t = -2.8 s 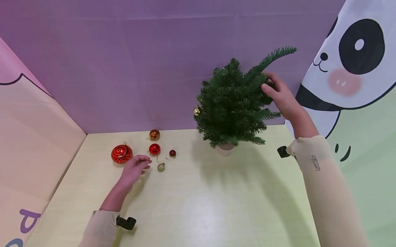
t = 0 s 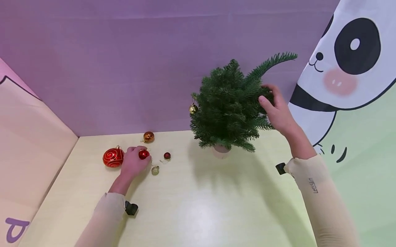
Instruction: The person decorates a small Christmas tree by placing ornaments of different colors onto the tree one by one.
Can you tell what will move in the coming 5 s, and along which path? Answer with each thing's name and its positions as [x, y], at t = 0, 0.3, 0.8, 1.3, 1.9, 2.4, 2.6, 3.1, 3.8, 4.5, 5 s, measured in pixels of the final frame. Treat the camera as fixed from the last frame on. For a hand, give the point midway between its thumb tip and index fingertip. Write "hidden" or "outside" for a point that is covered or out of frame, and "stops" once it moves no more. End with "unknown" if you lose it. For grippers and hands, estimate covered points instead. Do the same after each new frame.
shiny red ball ornament: [144, 154] [143, 154] [142, 156] [143, 157] [143, 156] [142, 160] [141, 160] [140, 165] [144, 162] [150, 158] [155, 165]
left hand: [144, 151] [142, 151] [141, 153] [142, 155] [143, 155] [141, 160] [140, 159] [138, 164] [143, 161] [150, 156] [154, 163]

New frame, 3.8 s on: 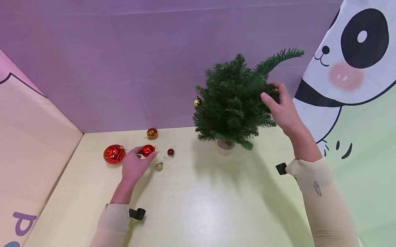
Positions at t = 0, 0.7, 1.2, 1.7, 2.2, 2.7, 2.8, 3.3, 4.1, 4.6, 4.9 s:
shiny red ball ornament: [148, 150] [154, 147] [157, 154] [161, 153] [166, 152] [169, 151] [170, 150] [175, 142] [185, 132] [190, 127] [194, 127]
small potted Christmas tree: [231, 104] [231, 104] [235, 104] [236, 104] [235, 104] [236, 104] [236, 104] [236, 104] [237, 104] [239, 105] [242, 105]
left hand: [147, 149] [153, 146] [156, 152] [160, 150] [165, 150] [168, 150] [169, 149] [175, 142] [185, 133] [191, 126] [195, 126]

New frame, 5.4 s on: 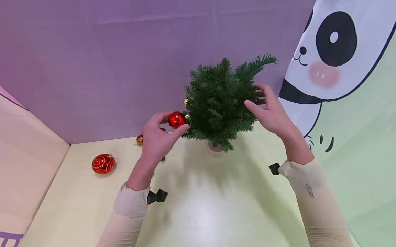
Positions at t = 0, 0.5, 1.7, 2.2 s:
shiny red ball ornament: [177, 121] [177, 118] [177, 102] [180, 104]
left hand: [177, 120] [178, 118] [178, 104] [180, 106]
right hand: [244, 93] [249, 96] [212, 100] [203, 104]

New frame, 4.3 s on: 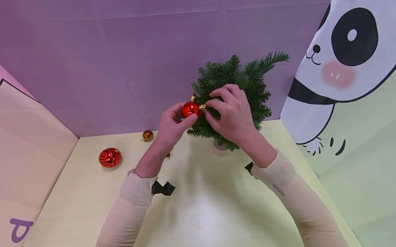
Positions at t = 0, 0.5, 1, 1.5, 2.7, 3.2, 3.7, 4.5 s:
shiny red ball ornament: [191, 110] [189, 113] [192, 119] [197, 125] [206, 129] [205, 121] [203, 118] [206, 109]
left hand: [190, 113] [189, 115] [192, 120] [196, 125] [201, 115] [200, 102] [203, 104] [203, 93]
right hand: [201, 108] [203, 106] [202, 109] [202, 111] [203, 111] [205, 104] [205, 102] [207, 92]

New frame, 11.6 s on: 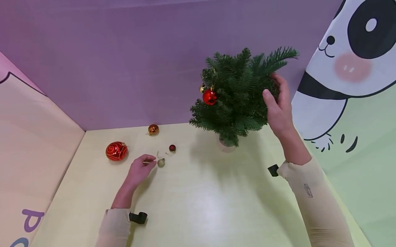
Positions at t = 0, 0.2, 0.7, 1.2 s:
right hand: [261, 82] [269, 79] [261, 70] [259, 77]

